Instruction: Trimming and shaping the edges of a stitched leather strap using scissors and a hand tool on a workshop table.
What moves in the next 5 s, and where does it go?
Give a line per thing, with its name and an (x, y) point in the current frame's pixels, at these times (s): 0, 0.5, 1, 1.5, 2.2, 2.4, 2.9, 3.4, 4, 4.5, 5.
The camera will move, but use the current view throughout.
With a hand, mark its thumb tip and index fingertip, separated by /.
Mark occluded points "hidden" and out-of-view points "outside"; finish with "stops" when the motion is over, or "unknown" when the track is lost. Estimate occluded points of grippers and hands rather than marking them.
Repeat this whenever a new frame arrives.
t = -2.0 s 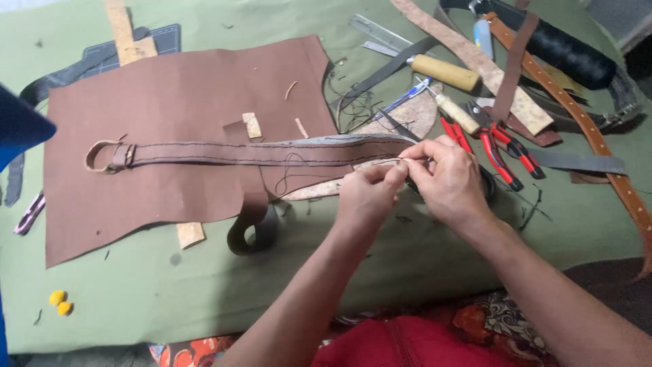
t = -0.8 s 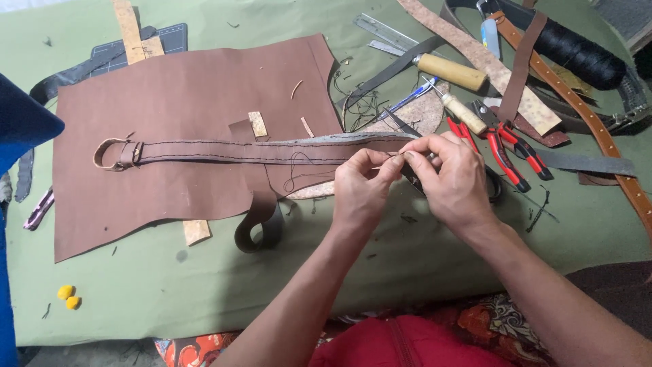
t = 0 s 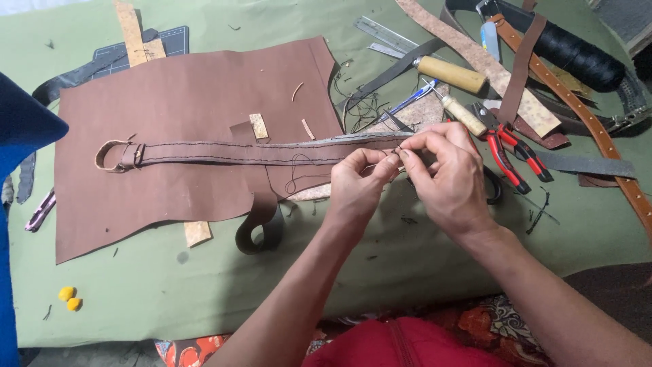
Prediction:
black stitching thread: (395, 151) (399, 133) (411, 128) (417, 125) (411, 130) (417, 131) stops
left hand: (396, 156)/(391, 161) (385, 128)/(390, 135) (406, 136)/(405, 136) (419, 136)/(419, 139) (386, 126)/(401, 117) (383, 130)/(399, 125) (419, 135)/(406, 154) (419, 111)/(395, 166) (416, 152)/(415, 157) (416, 153)/(422, 145) (411, 144)/(417, 142)
right hand: (405, 152)/(401, 149) (416, 132)/(407, 133) (421, 130)/(417, 130) (423, 144)/(414, 142) (415, 141)/(409, 149) (419, 136)/(413, 143) (418, 131)/(418, 145) (425, 132)/(418, 142) (425, 132)/(430, 133) (426, 141)/(425, 128) (427, 136)/(430, 109)

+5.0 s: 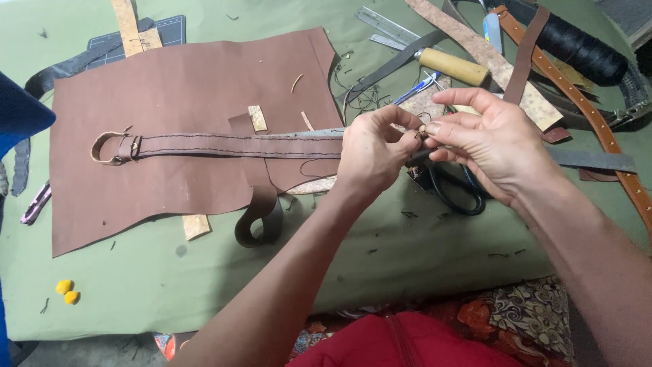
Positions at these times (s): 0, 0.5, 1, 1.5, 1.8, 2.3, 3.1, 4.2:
black stitching thread: (424, 121) (425, 124) (431, 122) (445, 100) (440, 105) (428, 108) (430, 109) (432, 118)
left hand: (413, 136)/(419, 135) (417, 127)/(413, 137) (425, 136)/(426, 133) (432, 109)/(443, 113) (433, 108)/(427, 120) (415, 101)/(407, 115) (392, 107)/(391, 120) (418, 142)/(415, 141)
right hand: (429, 128)/(432, 101) (427, 133)/(437, 98) (436, 123)/(429, 111) (454, 104)/(452, 92) (449, 105)/(448, 95) (437, 111)/(453, 84) (450, 114)/(472, 87) (440, 116)/(458, 91)

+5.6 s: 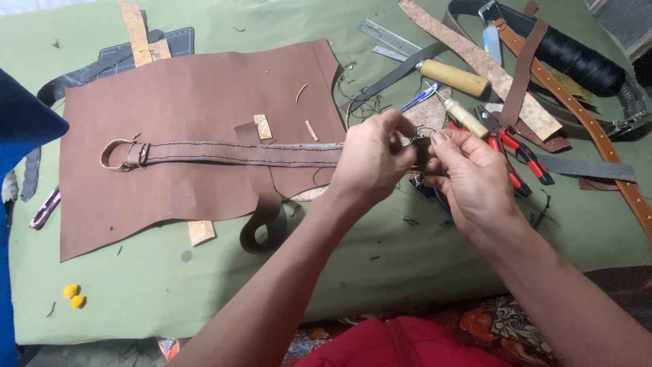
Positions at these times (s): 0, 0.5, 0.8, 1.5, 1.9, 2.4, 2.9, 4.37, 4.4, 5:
black stitching thread: (428, 133) (429, 129) (427, 117) (415, 130) stops
left hand: (410, 148)/(415, 138) (398, 142)/(405, 141) (393, 144)/(396, 145) (396, 130)/(403, 128) (405, 121)/(409, 121) (392, 121)/(400, 127) (411, 126)/(415, 130) (412, 132)/(404, 137) (411, 133)/(404, 138) (411, 135)/(416, 131)
right hand: (435, 135)/(435, 136) (436, 130)/(438, 133) (436, 118)/(440, 120) (413, 134)/(414, 129) (427, 136)/(427, 113) (425, 141)/(415, 127) (428, 142)/(419, 132) (416, 133)/(420, 131) (417, 133)/(420, 132) (421, 136)/(421, 140)

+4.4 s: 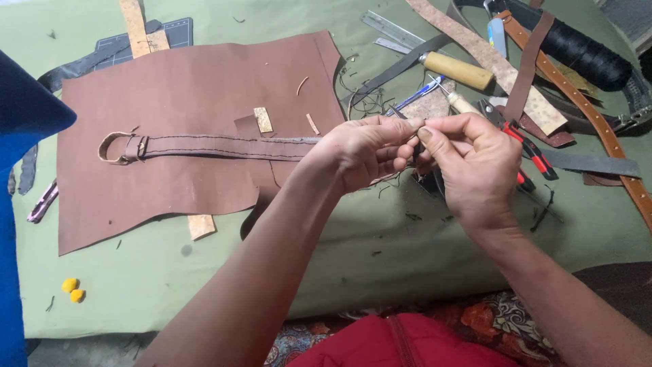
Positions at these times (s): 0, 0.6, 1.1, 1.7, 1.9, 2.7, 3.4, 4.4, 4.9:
black stitching thread: (422, 124) (423, 125) (422, 130) (425, 130) (420, 136) (422, 135) (420, 136) (427, 143) (418, 135)
left hand: (416, 126)/(409, 132) (416, 129)/(421, 125) (410, 130)/(409, 134) (408, 137)/(411, 155) (410, 137)/(412, 154) (406, 136)/(402, 150) (410, 136)/(409, 153) (401, 142)/(404, 144) (406, 138)/(406, 141)
right hand: (422, 126)/(425, 126) (426, 130)/(426, 134) (427, 128)/(424, 149) (440, 127)/(438, 129) (428, 142)/(431, 136) (437, 136)/(433, 133) (431, 135)/(429, 138) (445, 141)/(442, 145) (428, 128)/(426, 143)

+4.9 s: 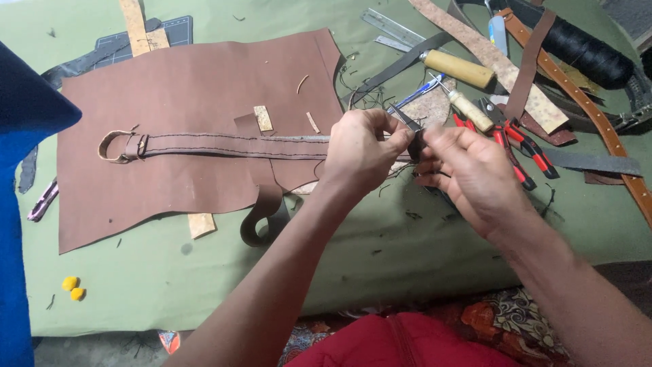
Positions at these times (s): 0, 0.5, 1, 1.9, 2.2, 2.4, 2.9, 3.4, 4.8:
black stitching thread: (418, 133) (418, 142) (414, 145) (405, 161) (404, 164) (406, 164) (407, 166) (416, 149) (416, 139)
left hand: (406, 136)/(406, 139) (400, 141)/(403, 143) (399, 145)/(399, 147) (393, 159)/(393, 161) (395, 165)/(394, 166) (396, 167)/(395, 168) (384, 164)/(391, 151) (403, 157)/(404, 153) (406, 150)/(410, 139)
right hand: (428, 126)/(426, 141) (431, 139)/(429, 145) (428, 141)/(426, 149) (415, 169)/(412, 173) (413, 166)/(411, 170) (419, 170)/(417, 176) (420, 168)/(419, 172) (426, 144)/(425, 149) (423, 144)/(422, 148)

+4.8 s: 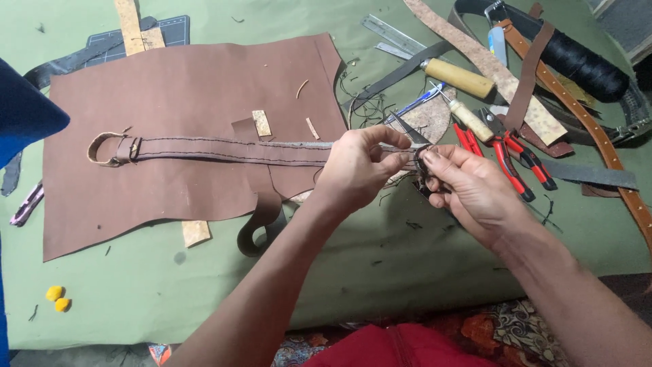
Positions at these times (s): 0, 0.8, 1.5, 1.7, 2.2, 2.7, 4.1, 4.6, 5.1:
black stitching thread: (418, 149) (401, 180) (435, 118) (438, 110) (437, 123) (436, 121) (432, 129) (426, 131) (424, 142)
left hand: (407, 159)/(412, 148) (387, 181)/(387, 184) (406, 138)/(411, 143) (414, 129)/(412, 142) (405, 120)/(409, 129) (393, 124)/(400, 131) (444, 108)/(462, 99) (419, 147)/(417, 150) (404, 156)/(408, 166)
right hand: (425, 154)/(423, 157) (413, 181)/(411, 191) (437, 126)/(439, 124) (439, 115)/(444, 117) (449, 125)/(457, 123) (447, 125)/(448, 125) (429, 147)/(425, 146) (433, 140)/(429, 138) (428, 146)/(422, 140)

